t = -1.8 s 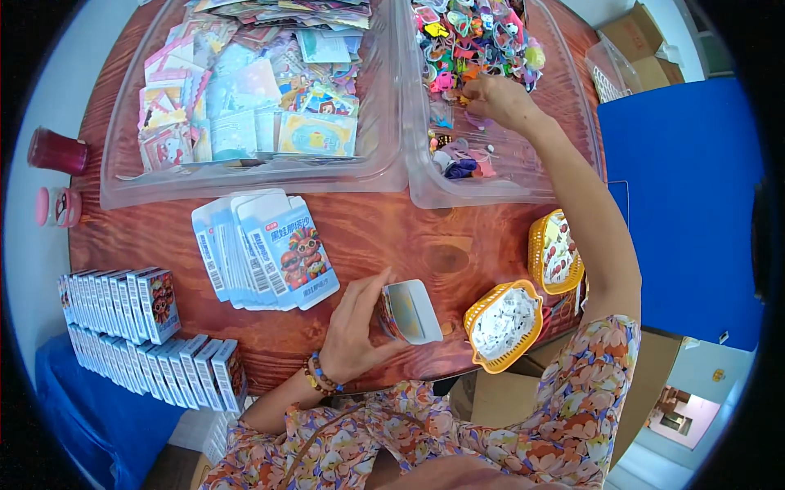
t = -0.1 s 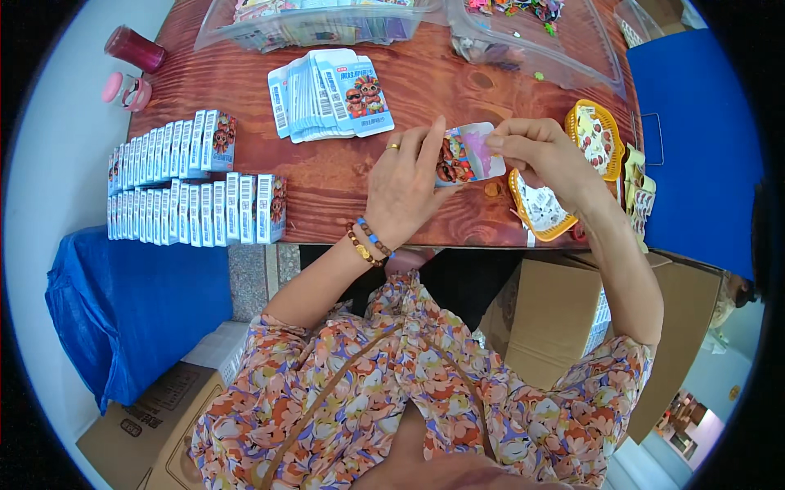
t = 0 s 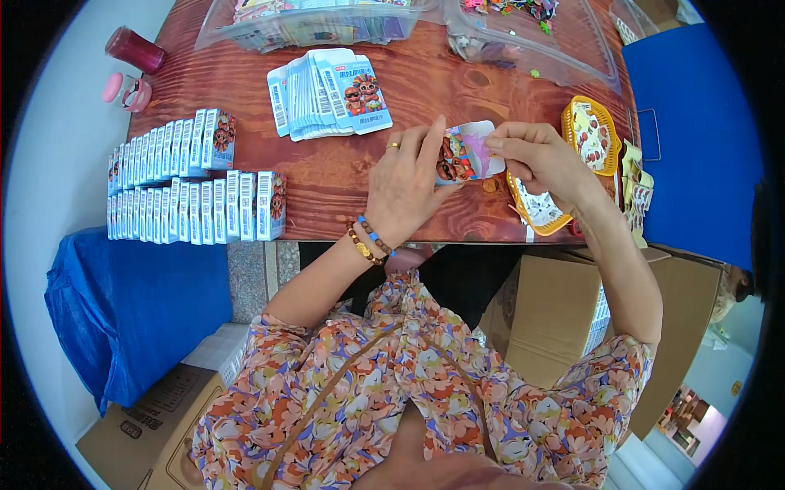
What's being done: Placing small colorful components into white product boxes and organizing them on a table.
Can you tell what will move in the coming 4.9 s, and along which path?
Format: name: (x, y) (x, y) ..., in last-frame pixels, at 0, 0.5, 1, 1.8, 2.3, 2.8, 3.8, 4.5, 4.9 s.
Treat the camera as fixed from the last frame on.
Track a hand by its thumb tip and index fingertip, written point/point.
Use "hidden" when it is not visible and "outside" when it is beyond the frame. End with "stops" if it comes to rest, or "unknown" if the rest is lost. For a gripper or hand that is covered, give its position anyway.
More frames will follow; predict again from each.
light blue cartoon product box: (464, 154) (456, 164) (455, 178) (452, 178) (460, 172) (460, 173) (470, 195) (470, 193) (474, 189)
small orange trinket: hidden (494, 152) (499, 166) (476, 189) hidden hidden hidden hidden hidden
left hand: (451, 186)/(441, 118) (445, 197)/(434, 133) (446, 208)/(435, 146) (453, 212)/(443, 145) (452, 205)/(442, 138) (457, 206)/(446, 142) (466, 230)/(460, 165) (465, 228)/(458, 161) (466, 223)/(461, 157)
right hand: (489, 140)/(488, 155) (502, 150)/(487, 150) (484, 171)/(492, 163) (491, 181)/(470, 172) (507, 179)/(496, 165) (500, 199)/(482, 182) (550, 182)/(551, 187) (536, 176)/(533, 168) (555, 170)/(549, 169)

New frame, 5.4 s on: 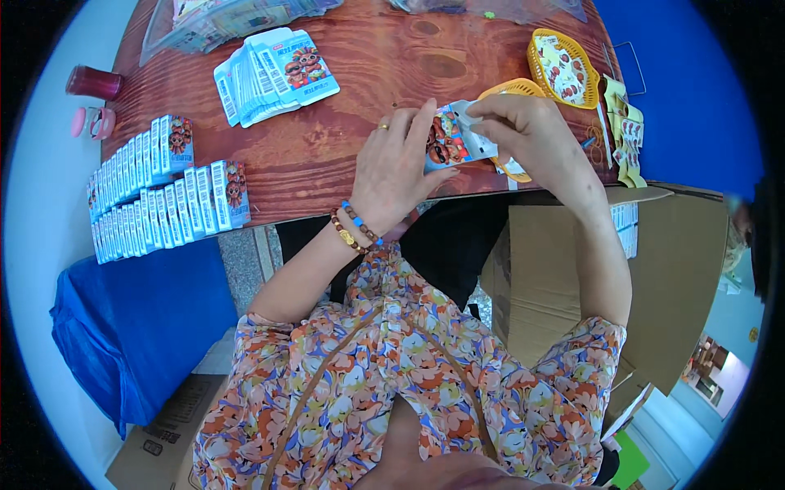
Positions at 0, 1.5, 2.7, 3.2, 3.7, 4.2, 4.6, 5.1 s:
light blue cartoon product box: (454, 138) (408, 133) (409, 119) (411, 169) (404, 182) stops
left hand: (445, 170)/(431, 101) (420, 169)/(388, 104) (422, 150)/(380, 98) (397, 179)/(394, 140) (393, 180)/(396, 148) (391, 184)/(375, 138) (388, 183)/(373, 138) (391, 174)/(390, 139)
right hand: (482, 128)/(474, 116) (570, 66)/(572, 67) (424, 137)/(429, 112) (437, 144)/(425, 132) (437, 152)/(428, 141) (431, 161)/(411, 143) (428, 166)/(410, 152) (430, 172)/(417, 148)

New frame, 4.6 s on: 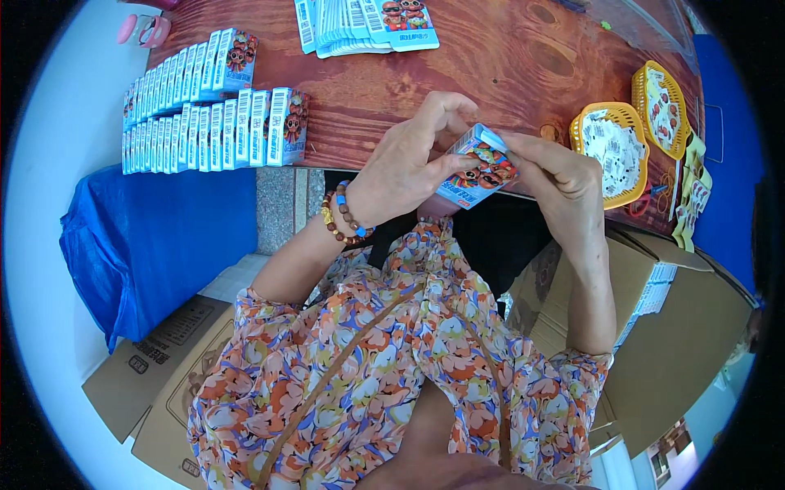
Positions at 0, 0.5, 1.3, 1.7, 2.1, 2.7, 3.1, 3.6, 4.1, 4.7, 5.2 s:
light blue cartoon product box: (475, 169) (480, 165) (258, 57) (248, 55) stops
light blue cartoon product box: (404, 20) (404, 20) (393, 11) (408, 46) (477, 99) (477, 95) (473, 140) (468, 157) (465, 170) (472, 159) (490, 119)
left hand: (470, 163)/(468, 109) (477, 154)/(488, 116) (247, 38)/(248, 21) (392, 53)/(390, 20) (468, 147)/(447, 48) (477, 128)/(452, 55) (459, 142)/(450, 86) (460, 158)/(456, 105) (461, 168)/(457, 102) (471, 162)/(479, 100) (462, 103)/(452, 49)
right hand: (518, 159)/(503, 137) (516, 165)/(512, 136) (424, 48)/(408, 22) (434, 118)/(420, 91) (498, 83)/(488, 82) (497, 112)/(517, 81) (513, 120)/(510, 96) (513, 120)/(505, 111) (509, 132)/(494, 111) (516, 146)/(509, 107) (528, 96)/(517, 74)

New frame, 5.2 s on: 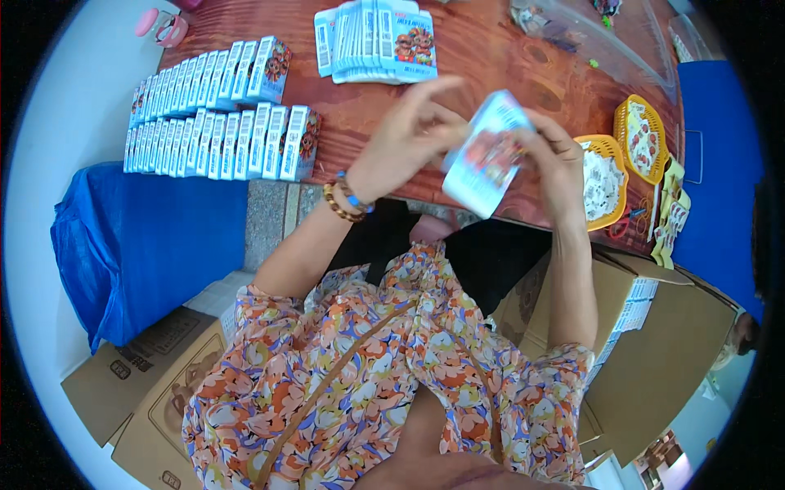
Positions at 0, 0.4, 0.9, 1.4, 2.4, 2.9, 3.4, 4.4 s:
light blue cartoon product box: (488, 154) (470, 123) (448, 116) (444, 64) (523, 128) (513, 134) (508, 132) (515, 140)
pastel blue and yellow card: hidden hidden hidden outside (530, 129) (514, 134) (507, 130) hidden
pink ring-shaped trinket: hidden hidden hidden hidden hidden hidden (590, 57) (549, 134)
left hand: (465, 140)/(459, 91) (471, 156)/(437, 76) (460, 157)/(424, 89) (453, 99)/(409, 46) (512, 160)/(506, 84) (501, 164)/(497, 90) (498, 163)/(491, 87) (498, 177)/(492, 100)
right hand: (521, 134)/(512, 115) (477, 117)/(463, 109) outside outside (591, 20)/(592, 20) (581, 33)/(579, 29) (580, 49)/(581, 52) (572, 123)/(571, 125)

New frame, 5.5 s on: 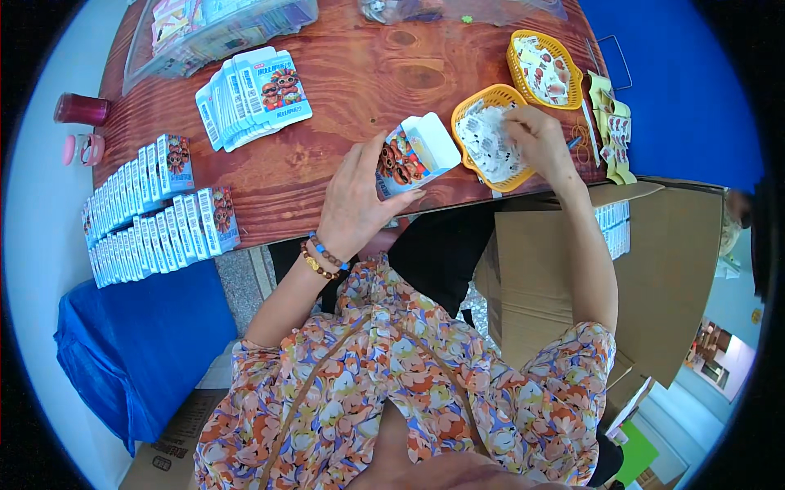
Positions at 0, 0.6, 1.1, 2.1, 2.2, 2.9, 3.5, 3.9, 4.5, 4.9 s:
light blue cartoon product box: (412, 157) (436, 146) (444, 147) (435, 138) (416, 138) (406, 136) (401, 142) (411, 134) (389, 125) (384, 163)
small red and white packet: hidden hidden hidden hidden hidden hidden (555, 75) (445, 105) hidden hidden
left hand: (416, 194)/(384, 132) (430, 182)/(404, 118) (432, 182)/(413, 119) (437, 177)/(408, 112) (425, 173)/(388, 114) (417, 172)/(384, 113) (409, 177)/(373, 119) (414, 171)/(376, 112) (406, 157)/(356, 111) (368, 168)/(347, 130)
right hand: (503, 127)/(500, 120) (519, 126)/(523, 139) (515, 131)/(522, 152) (513, 115)/(503, 119) (500, 148)/(502, 143) (565, 70)/(564, 72) (550, 71)/(553, 75) (459, 112)/(455, 102) (403, 147)/(413, 114) (407, 152)/(397, 126)

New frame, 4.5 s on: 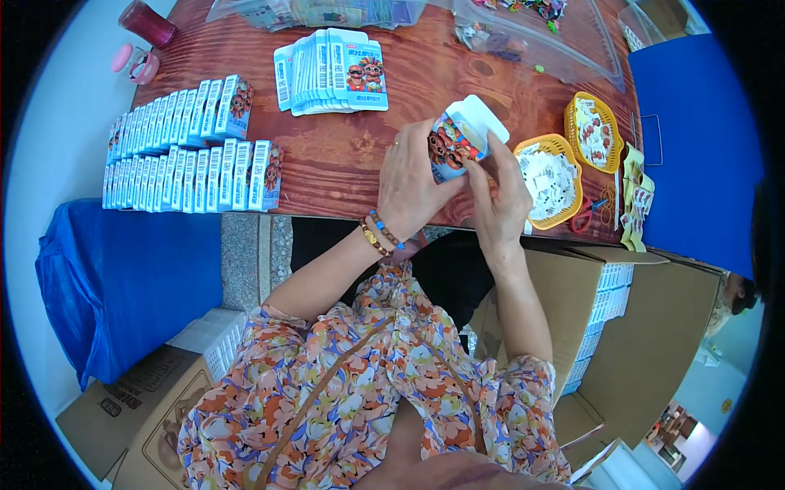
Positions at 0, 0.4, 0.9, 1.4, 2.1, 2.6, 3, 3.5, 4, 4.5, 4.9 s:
light blue cartoon product box: (461, 141) (451, 173) (442, 195) (439, 205) (426, 215) (433, 210) (428, 207) (421, 208) (420, 212) (419, 212) (420, 196)
left hand: (465, 175)/(435, 119) (435, 173)/(427, 133) (432, 193)/(432, 163) (429, 206)/(424, 163) (426, 207)/(432, 161) (428, 200)/(436, 171) (421, 199)/(428, 166) (412, 197)/(431, 163) (415, 195)/(442, 162) (415, 197)/(441, 165) (410, 178)/(419, 143)
right hand: (469, 165)/(487, 138) (474, 170)/(472, 144) (466, 185)/(468, 173) (466, 187)/(453, 168) (470, 207)/(448, 181) (467, 211)/(462, 178) (461, 195)/(451, 171) (464, 202)/(446, 185) (460, 213)/(444, 193) (453, 212)/(437, 196) (442, 200)/(441, 168)

